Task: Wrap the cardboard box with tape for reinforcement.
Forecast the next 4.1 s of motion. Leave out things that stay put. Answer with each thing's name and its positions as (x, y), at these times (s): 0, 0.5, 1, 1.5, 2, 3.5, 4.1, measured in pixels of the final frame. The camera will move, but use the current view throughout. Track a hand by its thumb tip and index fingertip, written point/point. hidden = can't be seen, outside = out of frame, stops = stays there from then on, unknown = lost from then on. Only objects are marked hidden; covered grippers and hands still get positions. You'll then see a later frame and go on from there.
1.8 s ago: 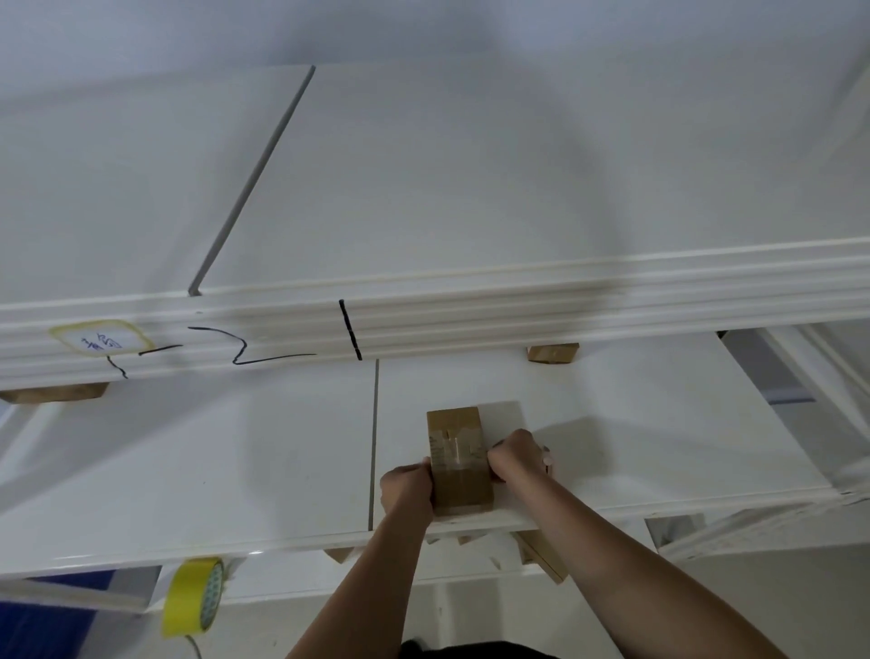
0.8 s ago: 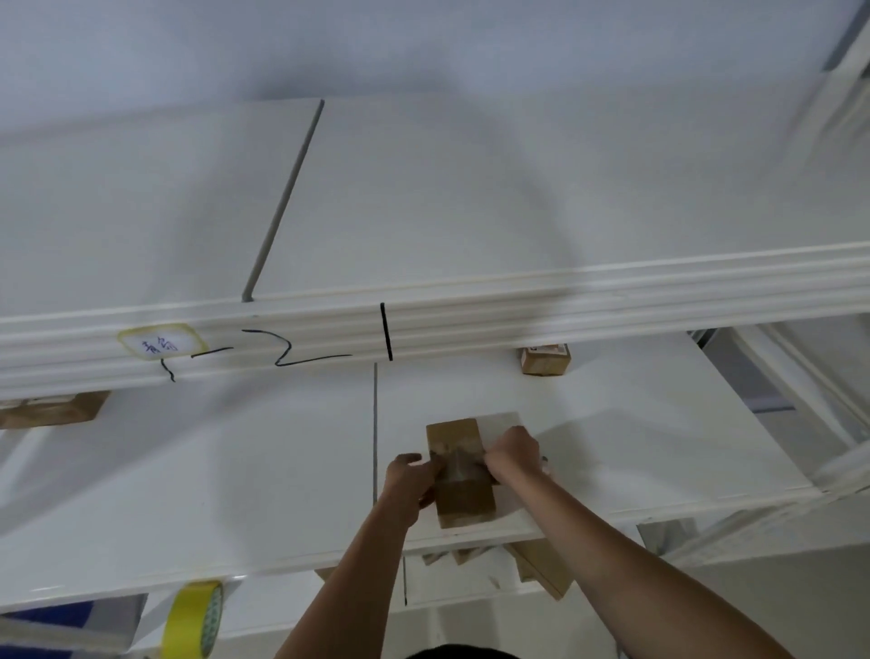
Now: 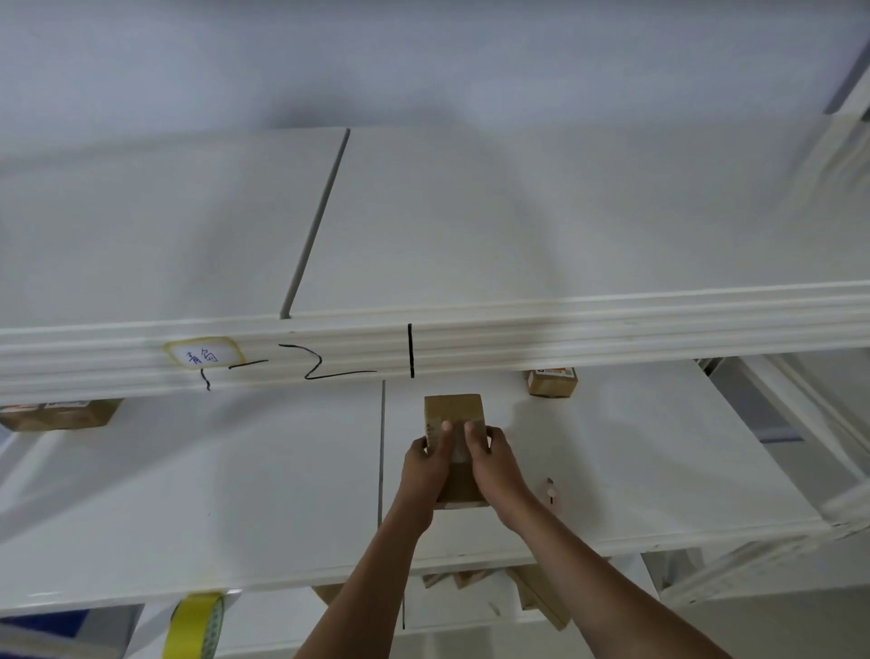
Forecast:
left hand: (446, 421)/(449, 437) (437, 426)/(453, 449) (442, 408)/(445, 430) (458, 425)/(458, 431) (460, 449)/(455, 430) (452, 442)/(450, 441) (439, 434)/(439, 424)
right hand: (468, 420)/(473, 425) (463, 424)/(471, 431) (465, 406)/(465, 427) (483, 396)/(471, 425) (467, 433)/(457, 446) (467, 424)/(464, 456) (463, 426)/(457, 456)

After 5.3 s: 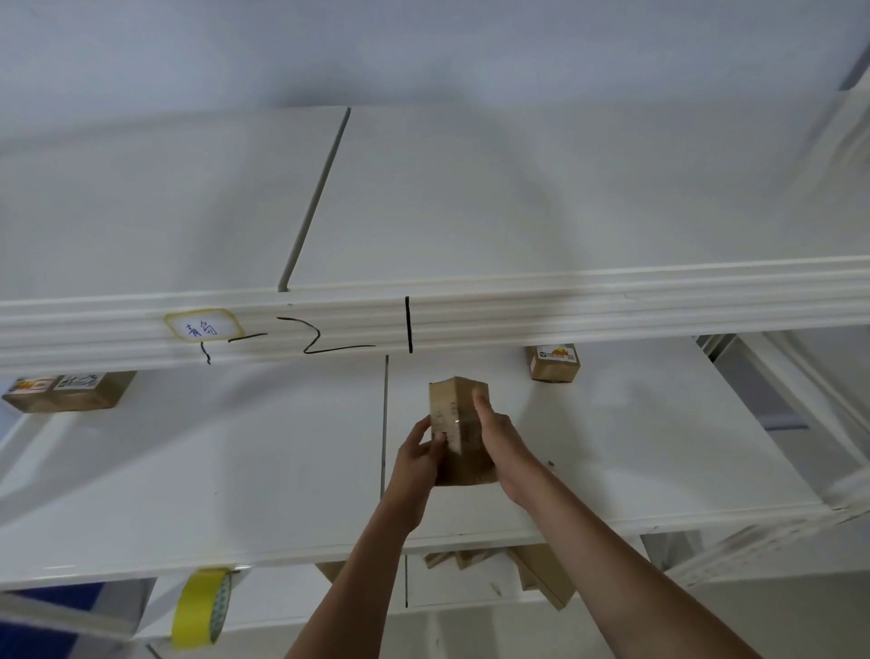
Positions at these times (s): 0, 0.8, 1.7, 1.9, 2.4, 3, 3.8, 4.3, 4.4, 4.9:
taped brown cardboard box: (461, 432) (457, 469) (458, 457) (459, 454) (459, 454) (456, 467) stops
left hand: (445, 431)/(444, 413) (448, 450)/(444, 470) (439, 448)/(451, 452) (452, 445)/(452, 447) (461, 438)/(443, 434) (429, 473)/(430, 466) (420, 472)/(423, 469) (340, 507)/(346, 502) (314, 524)/(321, 516) (164, 604)/(151, 597)
right hand: (469, 385)/(466, 417) (472, 445)/(469, 462) (464, 434)/(474, 443) (465, 434)/(463, 443) (473, 420)/(473, 442) (468, 461)/(475, 471) (473, 459)/(492, 448) (403, 466)/(420, 447) (373, 483)/(391, 463) (213, 569)/(216, 593)

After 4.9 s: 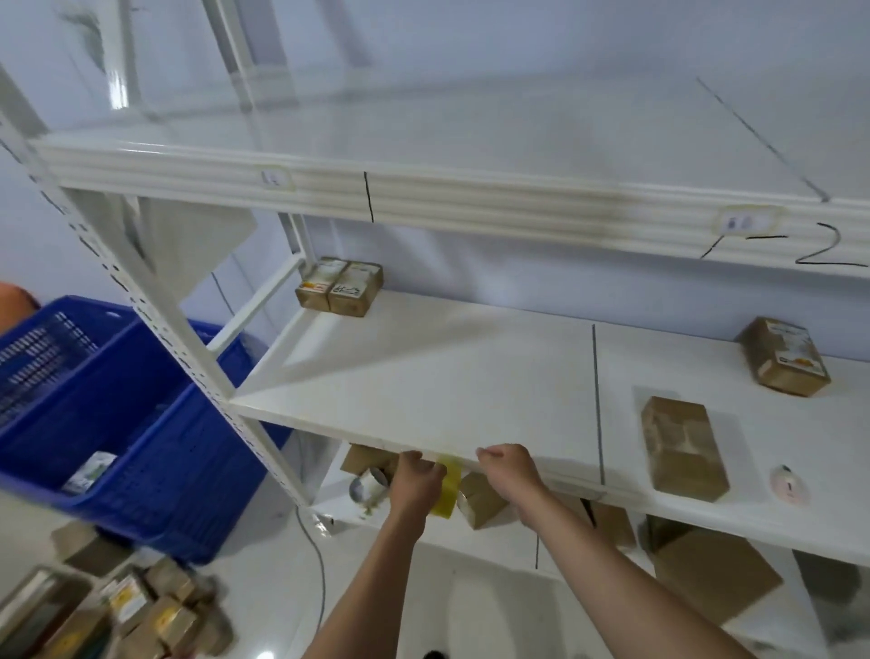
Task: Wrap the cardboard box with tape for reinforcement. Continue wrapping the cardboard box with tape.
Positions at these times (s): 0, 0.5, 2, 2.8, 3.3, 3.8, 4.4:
yellow tape roll: (443, 486) (445, 487) (422, 445) (571, 426) (625, 433) (621, 427) (617, 430)
left hand: (439, 470)/(430, 461) (441, 463)/(437, 461) (407, 419)/(416, 426) (579, 406)/(580, 410) (669, 412)/(641, 418) (655, 405)/(630, 413) (660, 414)/(629, 414)
right hand: (482, 455)/(489, 473) (457, 451)/(465, 467) (435, 408)/(439, 411) (611, 403)/(615, 410) (726, 402)/(729, 407) (732, 428)/(726, 434) (733, 445)/(733, 452)

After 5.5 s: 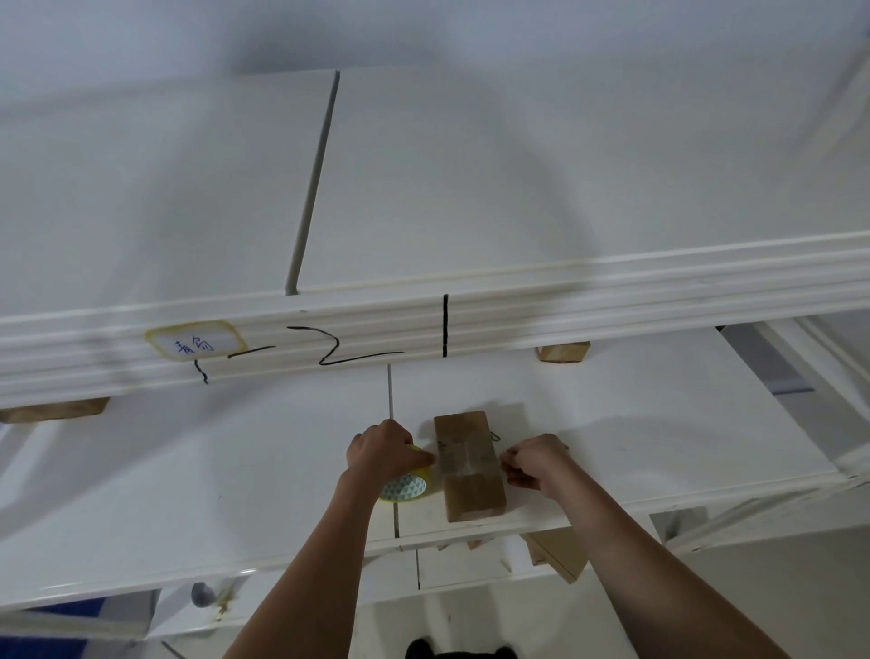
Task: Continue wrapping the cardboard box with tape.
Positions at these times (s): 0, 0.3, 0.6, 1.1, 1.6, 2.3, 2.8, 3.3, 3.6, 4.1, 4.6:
taped brown cardboard box: (470, 466) (470, 466) (470, 466) (467, 467) (463, 465) (463, 465) (472, 461) (468, 446) (463, 445) (467, 450) (472, 460)
yellow tape roll: (405, 476) (410, 476) (414, 477) (414, 477) (401, 478) (405, 478) (390, 469) (385, 468) (395, 463) (413, 459) (419, 466)
left hand: (430, 451)/(408, 453) (433, 451)/(411, 452) (433, 451)/(411, 453) (435, 454)/(413, 455) (419, 438)/(405, 466) (413, 455)/(402, 466) (418, 447)/(406, 452) (421, 446)/(402, 450) (427, 438)/(409, 443) (441, 437)/(426, 439) (430, 437)/(419, 452)
right hand: (501, 458)/(502, 462) (491, 460)/(500, 469) (501, 459)/(504, 466) (473, 441)/(480, 441) (443, 456)/(477, 436) (431, 456)/(479, 434) (440, 440)/(487, 429) (453, 429)/(472, 432) (462, 431)/(462, 436) (440, 436)/(448, 448) (458, 452)/(459, 453)

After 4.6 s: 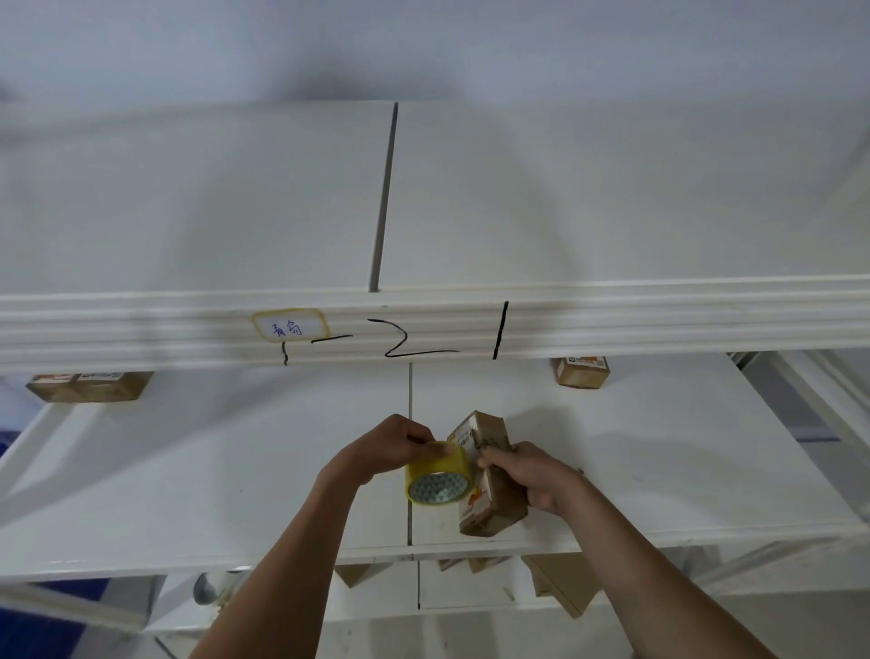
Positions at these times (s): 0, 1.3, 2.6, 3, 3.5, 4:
taped brown cardboard box: (489, 474) (477, 459) (492, 454) (485, 449) (480, 457) (483, 466)
yellow tape roll: (439, 474) (415, 479) (408, 478) (419, 471) (427, 474) (426, 478)
left hand: (451, 446)/(439, 460) (457, 457)/(422, 465) (443, 455)/(416, 462) (452, 447)/(428, 456) (466, 451)/(430, 463) (436, 454)/(422, 470)
right hand: (477, 464)/(477, 467) (469, 454)/(467, 445) (484, 453)/(480, 439) (495, 420)/(474, 439) (466, 430)/(473, 453) (473, 458)/(484, 467)

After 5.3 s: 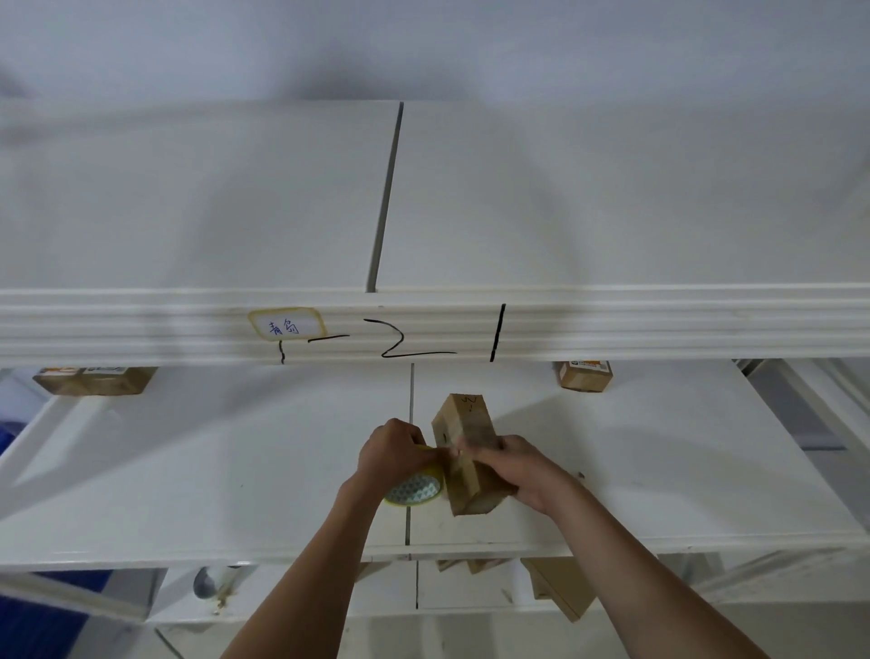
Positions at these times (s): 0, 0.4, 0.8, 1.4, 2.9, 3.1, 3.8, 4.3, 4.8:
yellow tape roll: (413, 478) (416, 469) (411, 470) (394, 465) (387, 466) (391, 465) (415, 462) (418, 470) (386, 463)
left hand: (452, 450)/(423, 453) (441, 447)/(431, 457) (425, 447)/(408, 457) (431, 445)/(407, 452) (428, 452)/(406, 455) (429, 449)/(401, 455) (446, 442)/(422, 446) (438, 450)/(414, 464) (425, 444)/(389, 453)
right hand: (451, 441)/(459, 449) (467, 458)/(477, 452) (474, 455)/(477, 450) (478, 439)/(471, 433) (468, 444)/(481, 445) (468, 438)/(475, 438) (467, 425)/(462, 435) (468, 457)/(476, 450) (471, 450)/(473, 438)

